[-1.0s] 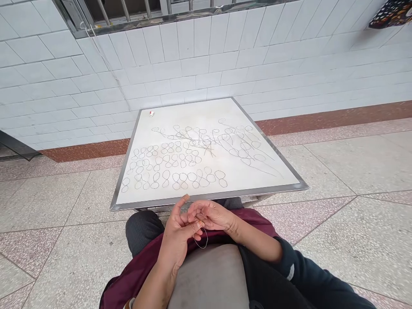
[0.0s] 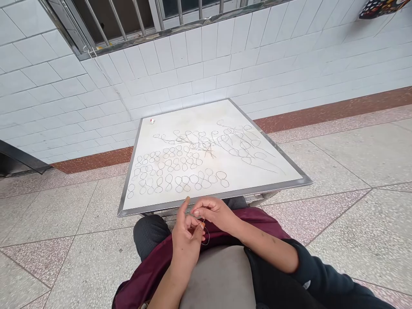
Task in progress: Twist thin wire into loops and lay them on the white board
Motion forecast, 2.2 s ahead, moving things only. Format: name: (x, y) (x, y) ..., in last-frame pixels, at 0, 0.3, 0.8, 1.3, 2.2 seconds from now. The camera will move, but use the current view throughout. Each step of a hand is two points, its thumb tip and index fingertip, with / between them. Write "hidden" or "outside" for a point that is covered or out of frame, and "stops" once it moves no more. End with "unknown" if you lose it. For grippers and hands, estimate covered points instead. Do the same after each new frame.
thin wire twisted into loops: (204, 231) (202, 226) (197, 221) (196, 218) (212, 169)
left hand: (206, 221)/(187, 199) (201, 217)/(184, 197) (195, 216)/(186, 200) (191, 214)/(183, 203) (171, 213)/(166, 206)
right hand: (193, 212)/(194, 216) (195, 204)/(189, 207) (195, 206)/(196, 205) (196, 204)/(193, 206) (212, 173)/(214, 175)

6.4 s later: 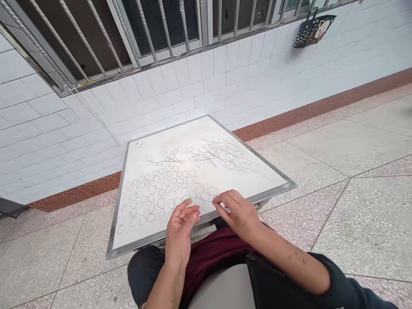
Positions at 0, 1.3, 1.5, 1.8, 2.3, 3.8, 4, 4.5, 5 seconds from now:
thin wire strand: (205, 201) (204, 260) (204, 262) (200, 264) (202, 264) (184, 254) (184, 253) (187, 257) (188, 256)
left hand: (194, 213)/(189, 202) (198, 246)/(190, 229) (198, 248)/(188, 226) (196, 246)/(188, 228) (198, 247)/(189, 225) (177, 246)/(159, 229) (178, 250)/(156, 230) (179, 253)/(157, 232) (183, 254)/(169, 231)
right hand: (218, 203)/(215, 205) (200, 232)/(204, 232) (200, 232)/(202, 233) (198, 231)/(201, 232) (196, 231)/(200, 233) (203, 264)/(191, 269) (205, 252)/(196, 251) (195, 250)/(184, 239) (195, 250)/(186, 252)

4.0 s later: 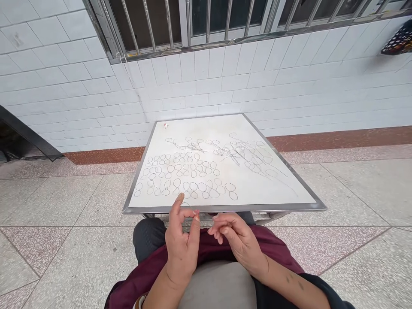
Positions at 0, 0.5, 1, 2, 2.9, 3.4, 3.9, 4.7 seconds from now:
thin wire strand: (203, 221) (204, 225) (204, 226) (201, 220) (206, 222) (210, 226) (214, 226) (210, 227)
left hand: (196, 217)/(180, 196) (196, 221)/(183, 196) (198, 223)/(194, 199) (196, 221)/(193, 198) (200, 222)/(204, 200) (202, 225)/(212, 203) (206, 221)/(219, 203) (203, 218)/(197, 204)
right hand: (223, 226)/(215, 223) (212, 223)/(202, 212) (211, 224)/(202, 222) (211, 216)/(207, 218) (208, 220)/(207, 221) (207, 220)/(208, 222) (209, 215)/(215, 219) (211, 216)/(211, 219)

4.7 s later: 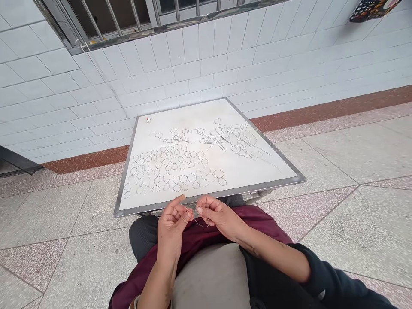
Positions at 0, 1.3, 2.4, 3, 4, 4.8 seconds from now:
thin wire strand: (199, 219) (200, 224) (200, 226) (199, 229) (198, 234) (200, 237)
left hand: (191, 212)/(184, 198) (193, 213)/(187, 200) (192, 221)/(186, 202) (193, 220)/(185, 204) (193, 224)/(187, 204) (198, 226)/(188, 202)
right hand: (198, 208)/(199, 211) (197, 214)/(199, 216) (196, 217)/(199, 216) (194, 221)/(198, 220) (195, 213)/(190, 216) (197, 218)/(193, 227)

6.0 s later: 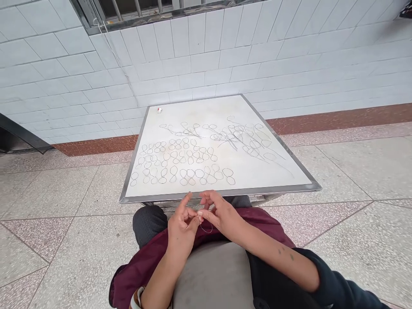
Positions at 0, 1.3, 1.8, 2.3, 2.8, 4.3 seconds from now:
thin wire strand: (205, 223) (205, 220) (208, 225) (208, 224) (207, 224) (201, 210)
left hand: (200, 214)/(191, 193) (198, 210)/(187, 191) (203, 212)/(194, 193) (203, 211)/(194, 193) (201, 211)/(193, 193) (192, 206)/(186, 193)
right hand: (199, 211)/(198, 199) (204, 197)/(198, 205) (205, 201)/(200, 204) (202, 201)/(200, 203) (204, 202)/(200, 203) (205, 205)/(202, 204)

